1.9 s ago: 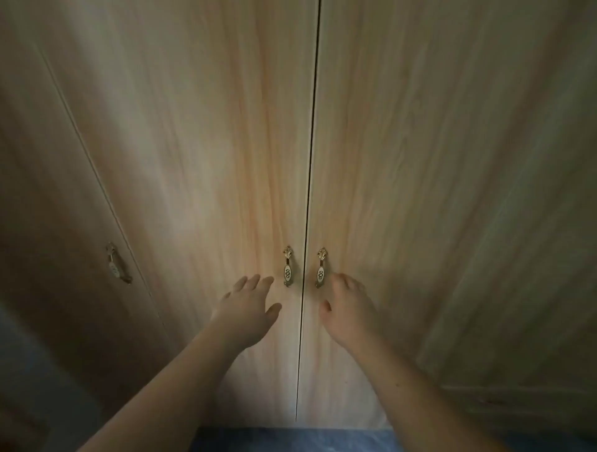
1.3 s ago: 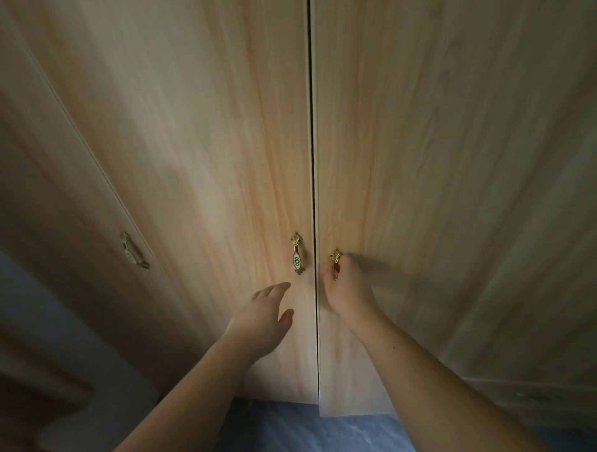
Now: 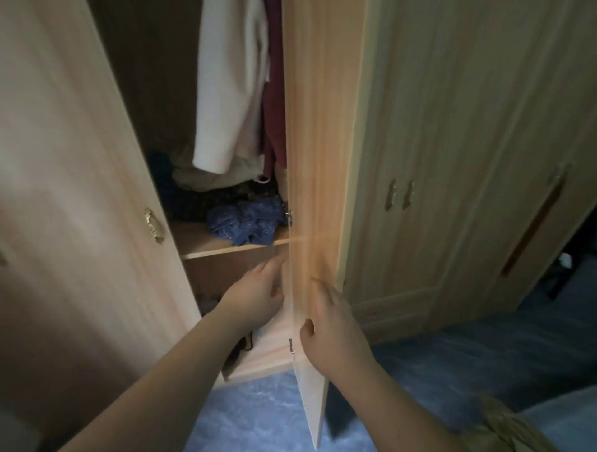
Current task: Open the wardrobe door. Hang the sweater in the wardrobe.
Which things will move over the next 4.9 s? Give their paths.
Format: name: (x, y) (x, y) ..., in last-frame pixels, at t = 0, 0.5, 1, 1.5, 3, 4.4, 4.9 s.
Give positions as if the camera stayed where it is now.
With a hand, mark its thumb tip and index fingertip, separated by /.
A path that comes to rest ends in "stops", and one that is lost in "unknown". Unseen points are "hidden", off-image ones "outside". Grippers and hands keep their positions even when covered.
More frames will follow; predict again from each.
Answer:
wooden wardrobe door: (322, 186) (314, 220) stops
wooden wardrobe door: (79, 205) (79, 205) (85, 195) (80, 189) hidden hidden hidden
left hand: (279, 288)/(286, 252) (163, 275)/(163, 252) (156, 224)/(153, 221) (136, 262)/(127, 256) outside outside outside
right hand: (308, 320)/(309, 279) (198, 278)/(204, 248) (175, 224)/(185, 203) (97, 211)/(110, 175) outside outside outside

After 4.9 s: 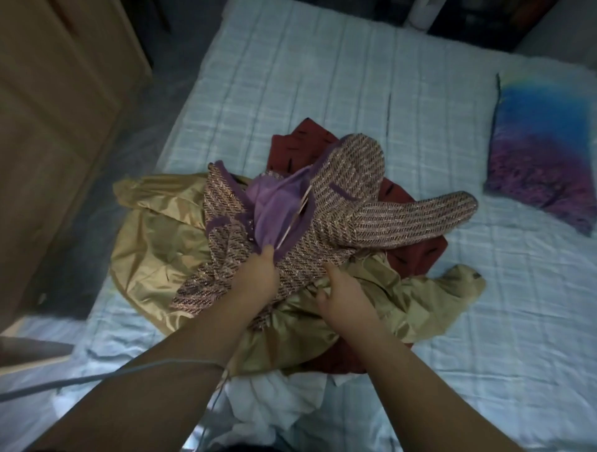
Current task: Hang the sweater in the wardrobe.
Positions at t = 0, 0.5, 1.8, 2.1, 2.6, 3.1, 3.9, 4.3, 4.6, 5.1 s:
purple-trimmed knit sweater on hanger: (298, 228) (371, 386) outside hidden hidden hidden hidden hidden hidden hidden
left hand: (271, 266)/(267, 255) (287, 331)/(271, 324) unknown
right hand: (320, 290)/(326, 261) (369, 340)/(359, 296) outside/(210, 414) (393, 386)/(388, 381) unknown

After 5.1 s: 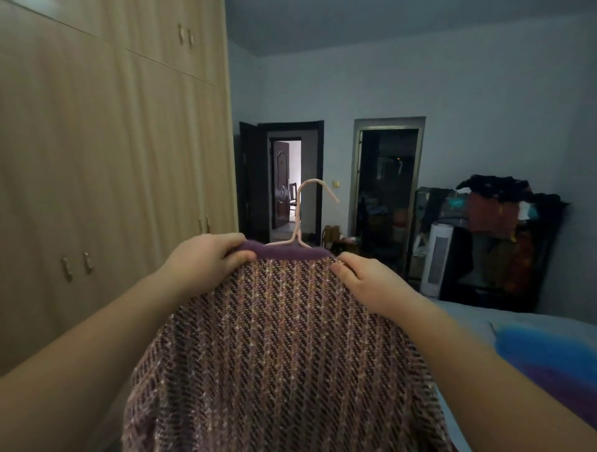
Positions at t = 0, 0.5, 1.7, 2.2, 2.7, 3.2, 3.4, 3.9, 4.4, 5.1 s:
purple-trimmed knit sweater on hanger: (285, 354) (192, 354) hidden outside outside hidden hidden hidden hidden hidden
left hand: (255, 253)/(257, 254) (178, 269)/(166, 269) outside outside unknown
right hand: (330, 264)/(328, 273) (249, 267)/(249, 265) outside outside outside unknown

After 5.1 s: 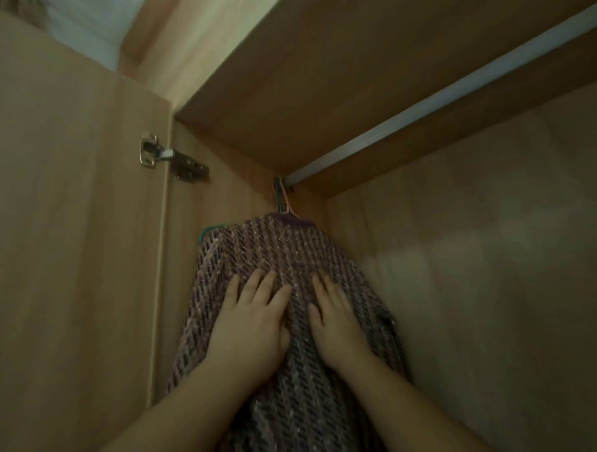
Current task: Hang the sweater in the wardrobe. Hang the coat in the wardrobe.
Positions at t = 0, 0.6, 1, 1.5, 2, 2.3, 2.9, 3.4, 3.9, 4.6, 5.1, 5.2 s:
purple-trimmed knit sweater on hanger: (294, 326) (192, 442) stops

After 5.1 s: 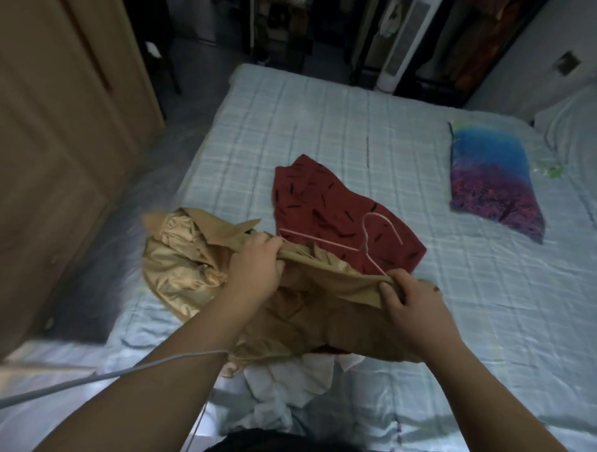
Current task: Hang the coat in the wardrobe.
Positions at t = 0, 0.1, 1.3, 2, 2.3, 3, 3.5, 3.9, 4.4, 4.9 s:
gold satin coat on hanger: (294, 298) (290, 302) outside hidden hidden hidden hidden hidden hidden hidden
left hand: (281, 262)/(280, 252) (264, 264)/(262, 253) unknown
right hand: (383, 282)/(382, 281) (370, 283)/(367, 285) unknown

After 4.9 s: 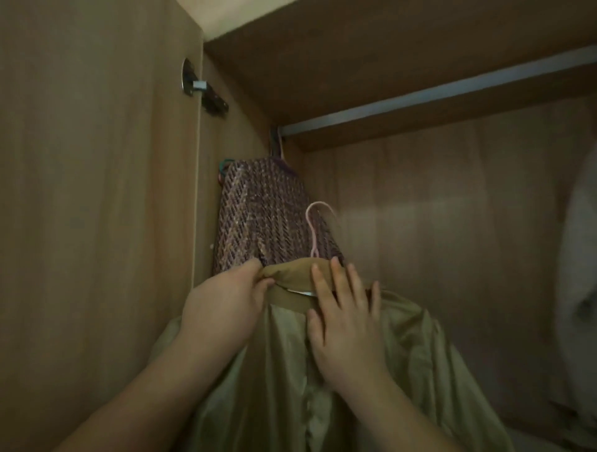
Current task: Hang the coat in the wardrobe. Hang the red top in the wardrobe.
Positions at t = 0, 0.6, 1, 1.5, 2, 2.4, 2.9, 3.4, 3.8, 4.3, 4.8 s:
gold satin coat on hanger: (308, 373) (283, 234) (267, 218) (277, 243) (292, 283) (292, 283) (292, 283) hidden hidden hidden hidden
left hand: (274, 275)/(253, 282) (279, 154)/(269, 159) (265, 136)/(266, 145) (285, 177)/(275, 161) (330, 278)/(332, 244) outside unknown
right hand: (311, 312)/(317, 269) (292, 192)/(296, 170) (278, 169)/(284, 152) (290, 202)/(294, 186) (348, 280)/(351, 253) outside unknown

